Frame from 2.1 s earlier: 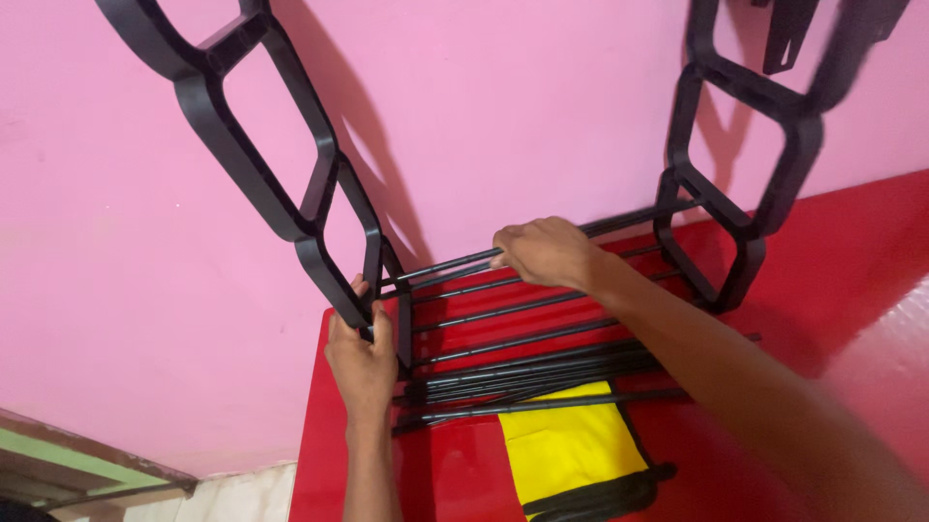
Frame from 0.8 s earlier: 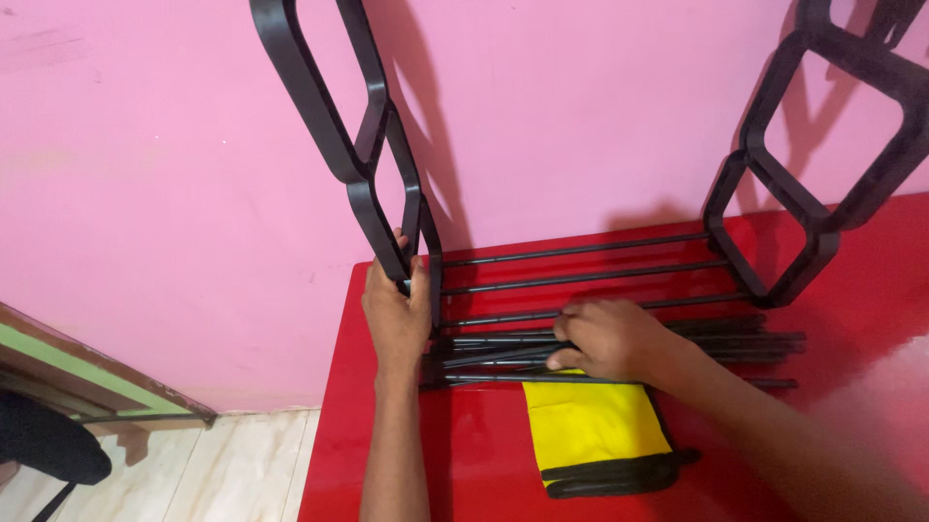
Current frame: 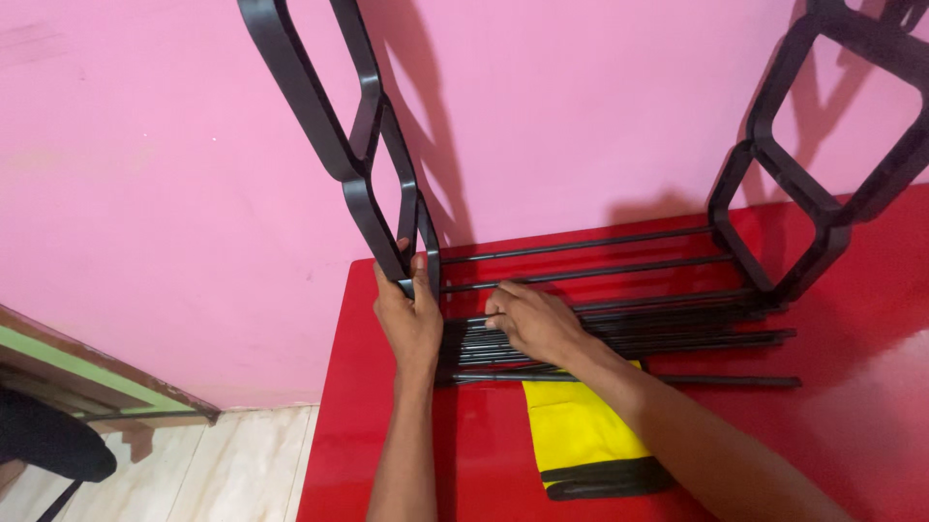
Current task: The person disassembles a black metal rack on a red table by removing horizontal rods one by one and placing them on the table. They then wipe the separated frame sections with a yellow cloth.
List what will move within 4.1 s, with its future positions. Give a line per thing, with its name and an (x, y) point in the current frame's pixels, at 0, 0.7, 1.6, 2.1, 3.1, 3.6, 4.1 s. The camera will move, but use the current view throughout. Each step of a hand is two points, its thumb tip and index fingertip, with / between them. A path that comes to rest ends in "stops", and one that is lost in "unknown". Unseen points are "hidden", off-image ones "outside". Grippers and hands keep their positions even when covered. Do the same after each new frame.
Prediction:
black ladder-shaped rack side frame: (366, 133) (341, 140) (357, 126) (338, 137) (349, 142) (357, 142) (347, 136)
thin black rod: (584, 274) (584, 274) (591, 286) (594, 289) (578, 295) stops
left hand: (418, 258)/(402, 242) (398, 262)/(387, 249) (406, 257)/(394, 244) (396, 259)/(387, 247) (404, 258)/(392, 245) stops
right hand: (493, 323)/(498, 316) (488, 329)/(500, 319) (519, 290)/(524, 283) (523, 307)/(525, 297) (631, 250)/(637, 239) (623, 235)/(627, 239) (619, 240)/(625, 243)

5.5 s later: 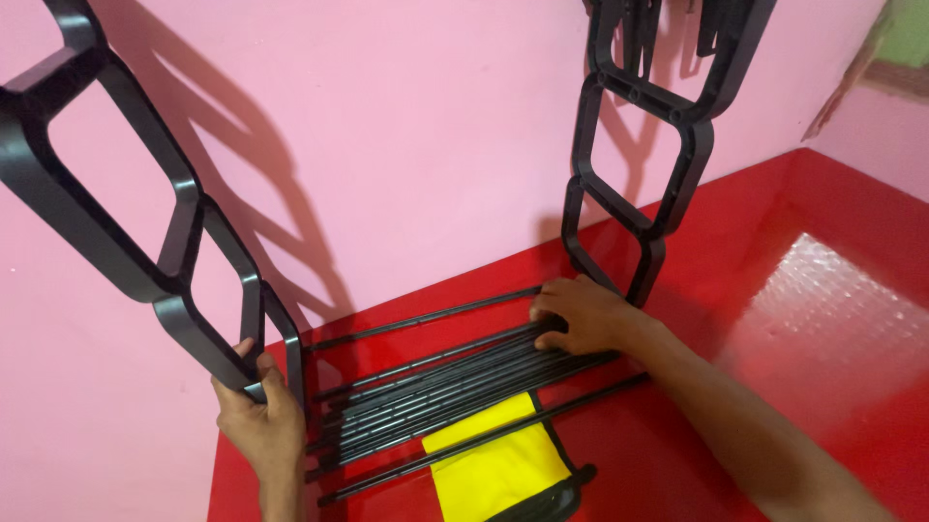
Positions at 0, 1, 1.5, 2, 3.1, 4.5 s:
black ladder-shaped rack side frame: (181, 246) (173, 246) (192, 239) (185, 234) (165, 235) (199, 218)
black ladder-shaped rack side frame: (642, 96) (642, 96) (642, 96) (644, 92) (640, 82) (609, 115)
bundle of black rods: (472, 389) (472, 389) (472, 389) (472, 389) (472, 389) (491, 406)
left hand: (267, 356)/(250, 345) (263, 356)/(247, 344) (270, 350)/(250, 340) (267, 343)/(250, 332) (261, 344)/(244, 333) (244, 345)/(253, 332)
right hand: (540, 347)/(542, 325) (513, 349)/(513, 341) (557, 270)/(545, 263) (653, 188)/(674, 161) (664, 185)/(707, 152) (469, 388)/(458, 381)

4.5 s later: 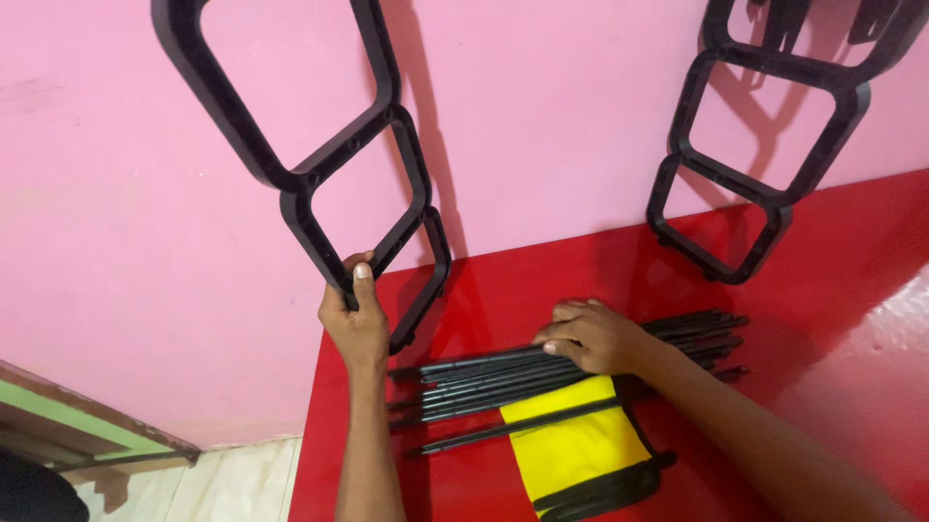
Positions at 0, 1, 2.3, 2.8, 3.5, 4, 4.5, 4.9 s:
black ladder-shaped rack side frame: (344, 148) (445, 201) (536, 202) (553, 238) (516, 266) (508, 264) (499, 254) (501, 248)
yellow cloth with black trim: (581, 447) (547, 459) outside (566, 517) (545, 393) (580, 438) (631, 406) (673, 335)
bundle of black rods: (569, 368) (567, 379) (567, 379) (567, 379) (559, 379) (579, 413) (630, 404) (709, 357)
thin black rod: (578, 410) (573, 440) (548, 442) (548, 442) (548, 442) (586, 478) hidden hidden
left hand: (362, 265)/(369, 257) (431, 275)/(421, 265) (470, 295)/(464, 274) (465, 323)/(462, 289) (439, 338)/(434, 309) (436, 339)/(428, 310) (428, 332)/(422, 304) (429, 332)/(422, 303)
right hand: (546, 350)/(535, 343) outside/(569, 498) outside/(547, 484) outside/(576, 491) (538, 386)/(537, 361) (584, 495)/(570, 404) (620, 436)/(613, 378) (656, 361)/(683, 324)

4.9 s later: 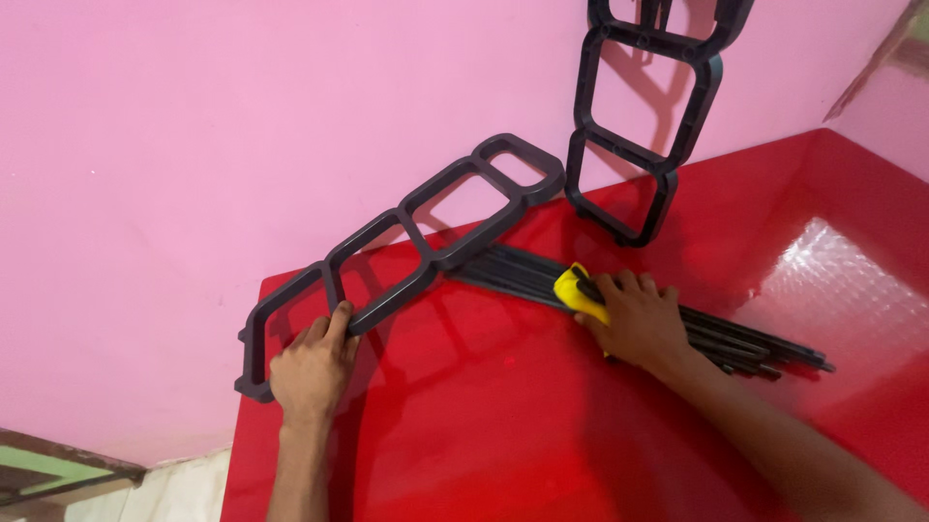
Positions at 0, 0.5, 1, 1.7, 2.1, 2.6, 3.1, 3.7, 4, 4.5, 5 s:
black ladder-shaped rack side frame: (417, 236) (415, 262) (426, 313) (441, 339) (463, 337) (466, 344) (457, 348) (455, 359) (453, 364) (448, 383) (461, 371)
yellow cloth with black trim: (584, 293) (602, 265) (617, 261) (619, 262) (620, 262) (628, 258) (589, 289) (546, 361) (534, 336) (555, 333) (559, 346)
bundle of black rods: (627, 309) (652, 289) (662, 278) (670, 276) (666, 277) (652, 280) stops
left hand: (356, 333)/(343, 305) (350, 351)/(340, 330) (350, 401)/(338, 373) (346, 410)/(341, 379) (391, 421)/(374, 381) (395, 434)/(379, 398) (498, 414)/(476, 376) (504, 429)/(467, 413) (508, 435)/(471, 402) (466, 410)/(424, 382) (428, 418)/(433, 384)
right hand: (582, 321)/(601, 282) (598, 289)/(621, 255) (606, 290)/(635, 244) (614, 287)/(640, 247) (617, 285)/(639, 247) (617, 281)/(645, 246) (612, 313)/(607, 269) (578, 372)/(555, 358) (569, 355)/(547, 341) (589, 344)/(573, 326) (588, 344)/(574, 326)

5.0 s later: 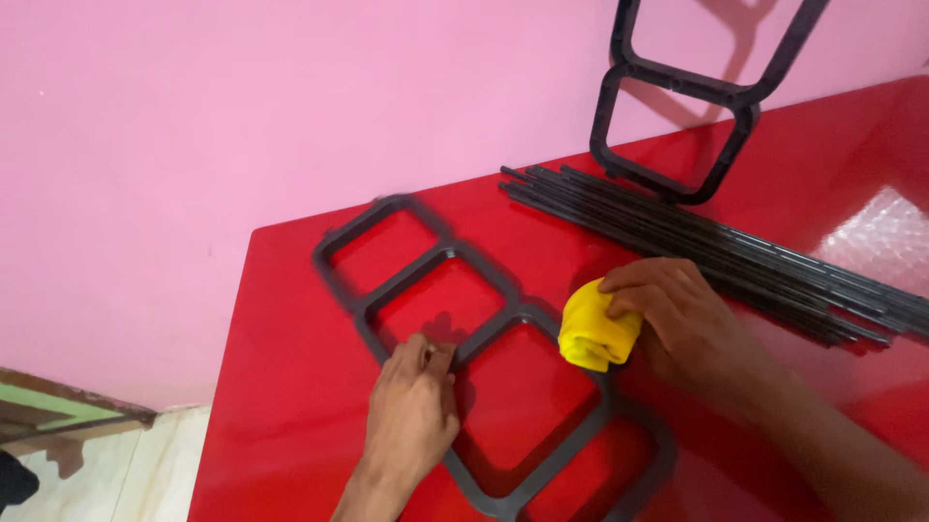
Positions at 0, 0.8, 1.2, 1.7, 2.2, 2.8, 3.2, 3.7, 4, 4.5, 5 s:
black ladder-shaped rack side frame: (479, 341) (479, 343) (474, 338) (478, 323) (442, 312) (446, 312) (442, 308) stops
yellow cloth with black trim: (598, 328) (511, 309) (515, 318) (555, 259) (541, 299) (539, 276) (544, 310) (546, 302) (529, 256) stops
left hand: (438, 387)/(446, 351) (437, 332)/(421, 298) (421, 350)/(431, 319) (451, 402)/(415, 375) (439, 381)/(420, 328) (495, 387)/(459, 328) (488, 376)/(453, 321) (502, 367)/(450, 316) (500, 367)/(450, 315) (496, 374)/(453, 292) (497, 379)/(432, 282)
right hand: (633, 328)/(620, 307) (548, 306)/(529, 285) (549, 323)/(525, 312) (598, 269)/(577, 242) (577, 311)/(546, 292) (570, 291)/(549, 272) (578, 310)/(550, 291) (584, 315)/(556, 294) (559, 270)/(530, 251) (552, 257)/(520, 256) (550, 261)/(528, 258)

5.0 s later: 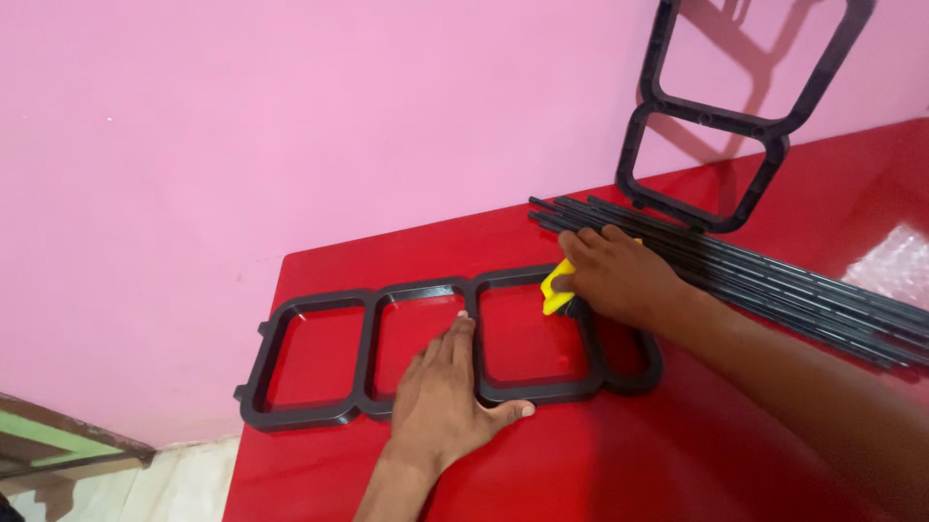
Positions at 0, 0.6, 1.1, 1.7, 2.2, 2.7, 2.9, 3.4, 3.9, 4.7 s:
yellow cloth with black trim: (560, 289) (567, 295) (508, 282) (527, 285) (520, 286) (494, 290) (521, 283) (497, 289) stops
right hand: (579, 293)/(556, 288) (585, 297)/(565, 292) (528, 286)/(506, 280) (541, 292)/(546, 288) (534, 291)/(527, 288) (507, 295)/(493, 293) (534, 285)/(532, 284) (509, 292)/(493, 292) (513, 295)/(503, 294) (511, 289)/(495, 290)

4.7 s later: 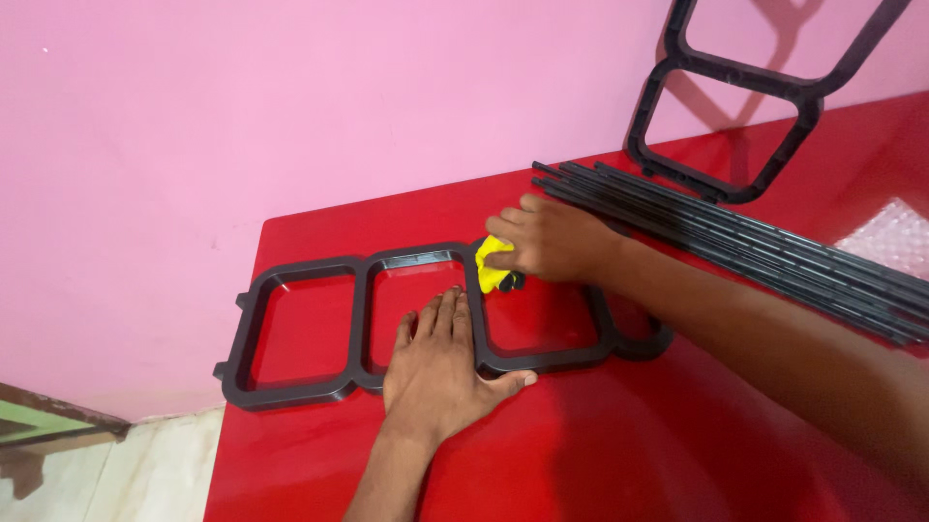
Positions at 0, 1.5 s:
yellow cloth with black trim: (496, 265) (574, 301)
right hand: (512, 263)/(494, 264) (593, 287)/(575, 290)

